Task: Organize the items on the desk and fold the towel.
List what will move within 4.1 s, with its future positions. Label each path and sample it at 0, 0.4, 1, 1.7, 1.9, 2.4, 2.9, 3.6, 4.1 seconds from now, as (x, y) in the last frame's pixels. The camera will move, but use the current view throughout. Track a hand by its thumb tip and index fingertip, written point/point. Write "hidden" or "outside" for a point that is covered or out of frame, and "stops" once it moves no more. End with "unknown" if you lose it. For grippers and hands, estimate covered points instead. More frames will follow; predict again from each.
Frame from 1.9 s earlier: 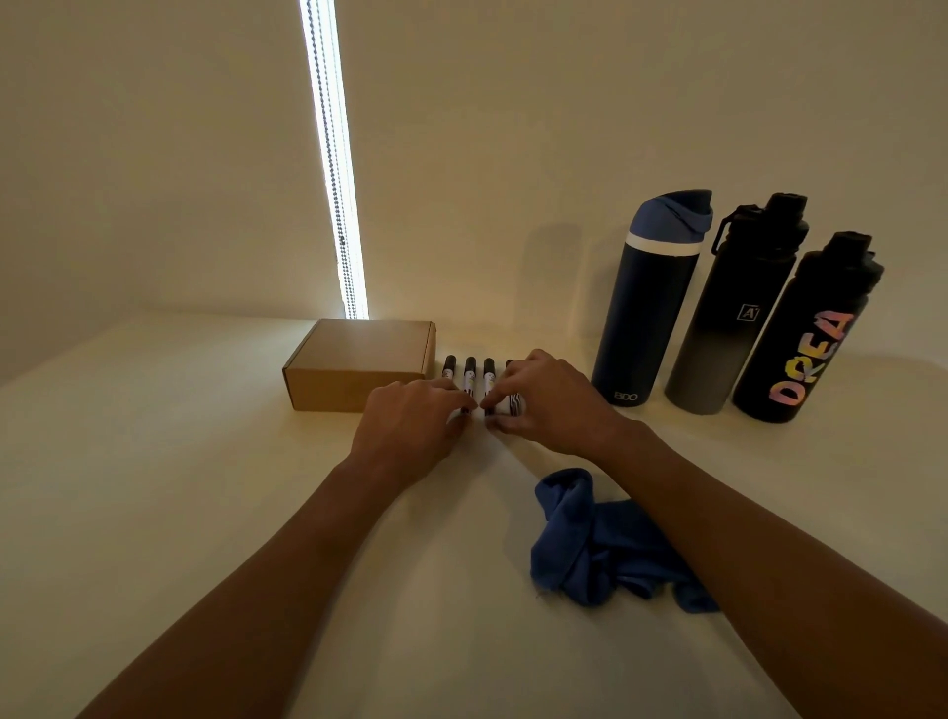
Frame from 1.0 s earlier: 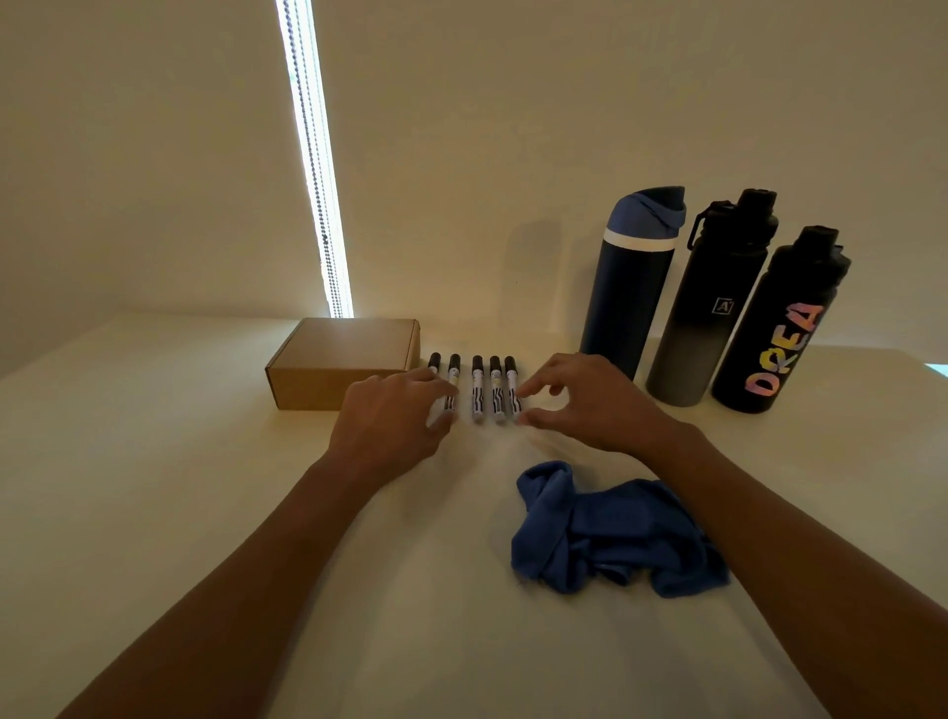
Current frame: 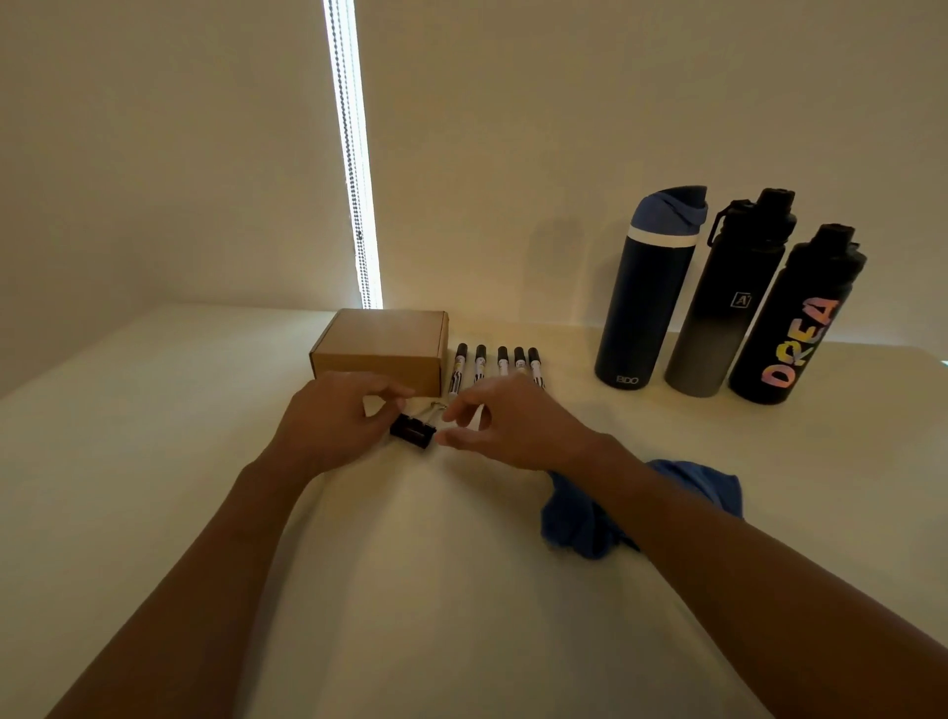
black binder clip: (413, 430) (410, 428) (565, 375) (573, 370) (571, 366) (576, 367) (635, 369) stops
blue towel: (630, 508) (630, 508) (630, 508) (630, 508) (630, 508) (630, 508) (630, 508) (637, 459) (626, 409)
left hand: (401, 396)/(412, 389) (387, 371)/(387, 339) (435, 382)/(414, 348) (441, 389)/(418, 350) (440, 388)/(419, 350) (452, 389)/(430, 353) (548, 438)/(517, 451) (519, 365)/(528, 370) (458, 189)/(469, 188)
right hand: (439, 434)/(446, 415) (420, 431)/(436, 425) (571, 393)/(584, 372) (581, 374)/(584, 363) (579, 370)/(582, 359) (583, 375)/(588, 366) (626, 437)/(622, 432) (646, 360)/(635, 364) (685, 357)/(682, 356)

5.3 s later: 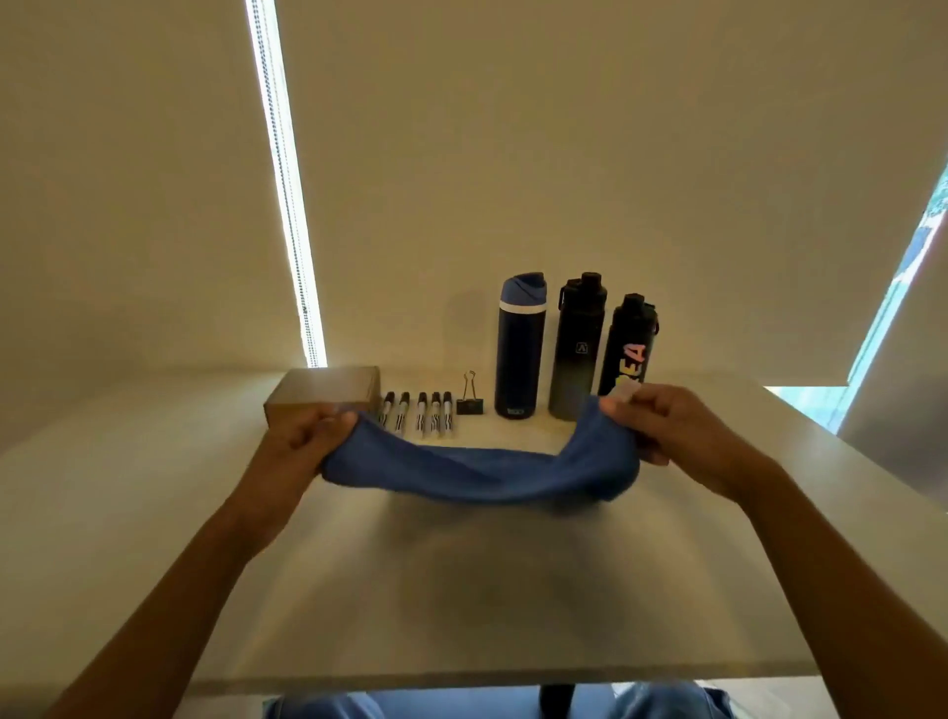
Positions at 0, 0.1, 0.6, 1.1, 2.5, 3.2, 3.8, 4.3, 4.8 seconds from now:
blue towel: (481, 471) (480, 508) (480, 508) (487, 519) (500, 503) (523, 507) (498, 495) (499, 503) (493, 518)
left hand: (343, 415)/(359, 411) (343, 462)/(362, 457) (360, 438)/(364, 442) (391, 451)/(393, 446) (402, 468)/(404, 454) (493, 485)/(497, 477) (618, 546)/(612, 529) (505, 494)/(516, 492) (432, 472)/(447, 481)
right hand: (611, 402)/(603, 416) (605, 464)/(607, 477) (610, 464)/(605, 453) (578, 475)/(595, 468) (607, 475)/(609, 462) (635, 466)/(604, 458) (631, 478)/(613, 470) (617, 502)/(608, 501) (546, 464)/(534, 462)

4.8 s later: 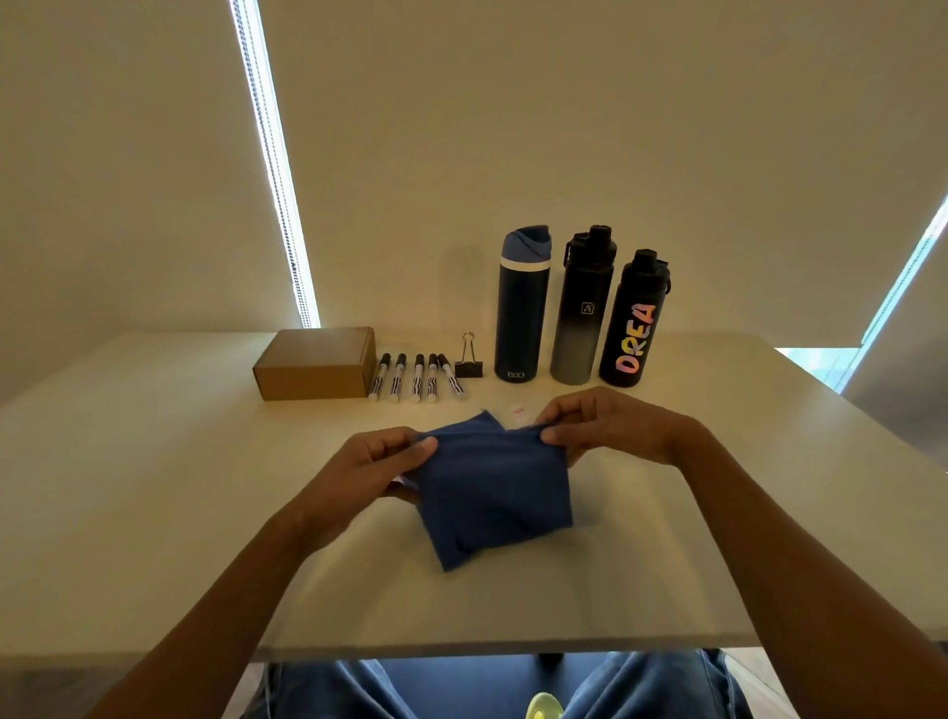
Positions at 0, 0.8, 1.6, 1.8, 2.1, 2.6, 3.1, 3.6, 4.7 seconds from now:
blue towel: (492, 486) (471, 476) (461, 469) (460, 469) (462, 469) (459, 476) (459, 476) (459, 476) (754, 491)
left hand: (427, 443)/(444, 451) (410, 443)/(400, 432) (405, 478)/(415, 460) (407, 495)/(425, 480) (421, 502)/(426, 489) (420, 418)/(425, 415) (402, 413)/(402, 413) (400, 413)/(398, 413) (458, 462)/(466, 435)
right hand: (548, 434)/(535, 431) (481, 423)/(477, 404) (516, 449)/(497, 438) (520, 467)/(503, 459) (509, 457)/(498, 455) (463, 414)/(459, 404) (445, 395)/(442, 388) (438, 394)/(440, 382) (735, 481)/(727, 455)

